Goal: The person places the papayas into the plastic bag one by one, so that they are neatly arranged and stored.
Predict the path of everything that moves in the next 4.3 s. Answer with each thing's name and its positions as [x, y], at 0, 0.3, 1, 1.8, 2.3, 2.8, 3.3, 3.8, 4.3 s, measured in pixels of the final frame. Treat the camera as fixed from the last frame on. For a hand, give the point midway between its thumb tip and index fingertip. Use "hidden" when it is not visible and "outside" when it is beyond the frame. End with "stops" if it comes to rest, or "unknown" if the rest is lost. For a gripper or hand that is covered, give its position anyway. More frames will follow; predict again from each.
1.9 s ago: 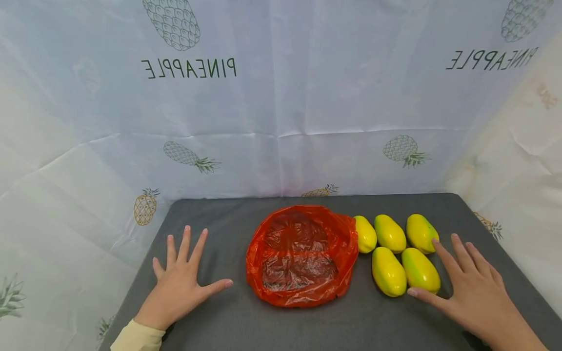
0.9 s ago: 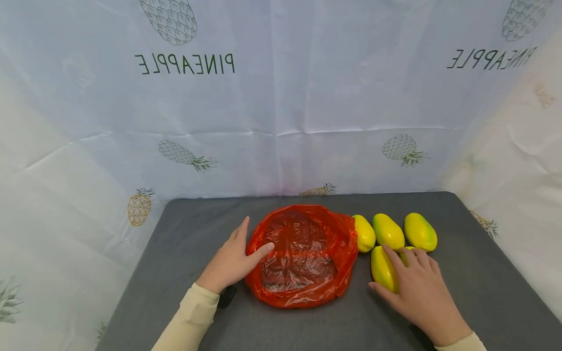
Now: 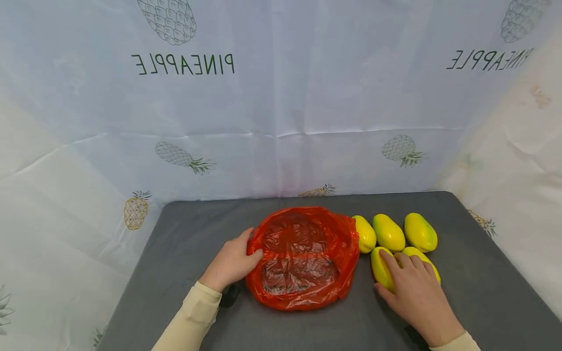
yellow-green papaya: [384, 268] [381, 268] [389, 245] [317, 228] [290, 234] [276, 238] [274, 236] stops
right hand: [381, 275] [380, 275] [389, 255] [316, 230] [288, 237] [274, 240] [273, 237] stops

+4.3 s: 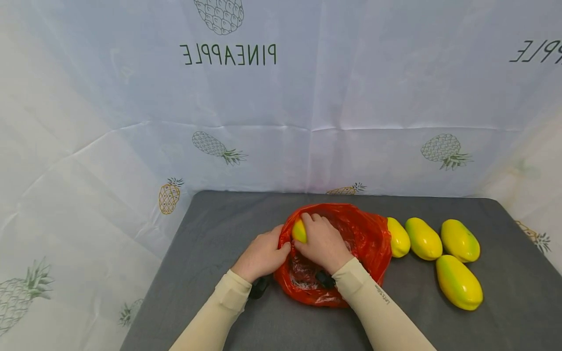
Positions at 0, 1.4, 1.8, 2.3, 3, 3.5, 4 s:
yellow-green papaya: [459, 283] [462, 276] [460, 277] [458, 276] [462, 278] [435, 257] [393, 238]
right hand: [297, 232] [460, 273] [460, 275] [458, 276] [464, 280] [430, 258] [389, 238]

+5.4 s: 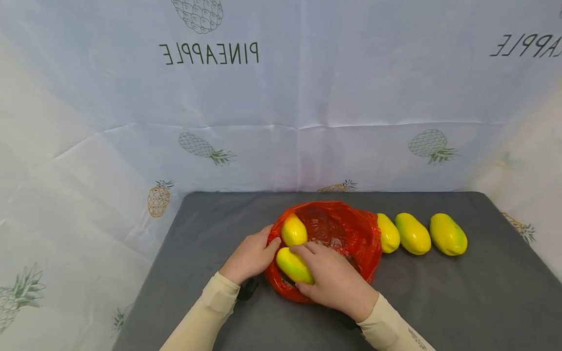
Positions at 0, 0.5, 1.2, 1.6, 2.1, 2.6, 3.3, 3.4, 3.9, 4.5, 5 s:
right hand: [292, 271] [290, 275] [290, 276] [290, 278] [291, 276] [314, 253] [429, 214] [437, 215] [452, 220] [453, 224] [453, 225]

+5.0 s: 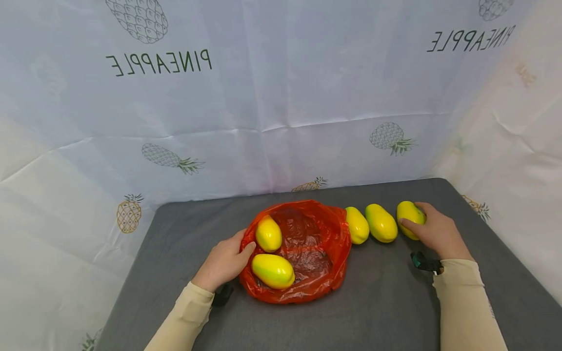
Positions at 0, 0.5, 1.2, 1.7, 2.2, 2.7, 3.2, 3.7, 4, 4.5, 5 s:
yellow-green papaya: [410, 218] [411, 217] [415, 213] [414, 211] [398, 203] [354, 197] [308, 208] [293, 221] [288, 224] stops
right hand: [415, 211] [416, 211] [418, 207] [418, 205] [397, 198] [352, 193] [305, 207] [291, 222] [286, 225] [286, 222] [285, 220]

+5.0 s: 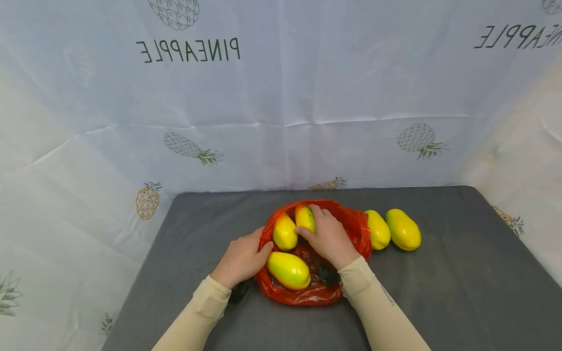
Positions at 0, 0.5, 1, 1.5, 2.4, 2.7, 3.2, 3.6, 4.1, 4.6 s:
yellow-green papaya: [403, 229] [403, 229] [403, 229] [403, 229] [403, 229] [406, 228] [407, 228] [408, 227] [419, 225] [420, 217]
right hand: [303, 219] [302, 221] [310, 219] [360, 210] [408, 218] [407, 220] [407, 221] [408, 221] [419, 217] [420, 209]

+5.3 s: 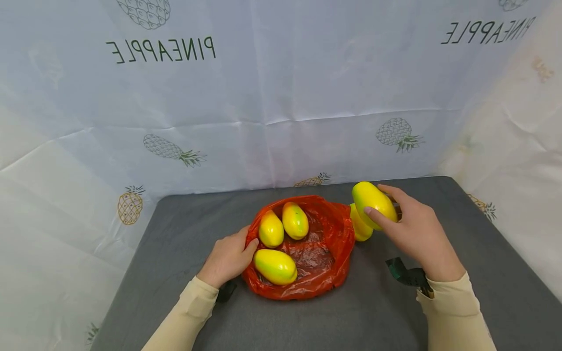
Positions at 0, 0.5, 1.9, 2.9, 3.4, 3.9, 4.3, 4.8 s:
yellow-green papaya: [374, 205] [352, 213] [302, 244] [299, 251] [299, 255] [303, 254] [308, 254] [308, 254]
right hand: [374, 200] [351, 208] [300, 243] [296, 253] [297, 257] [300, 248] [339, 209] [361, 207]

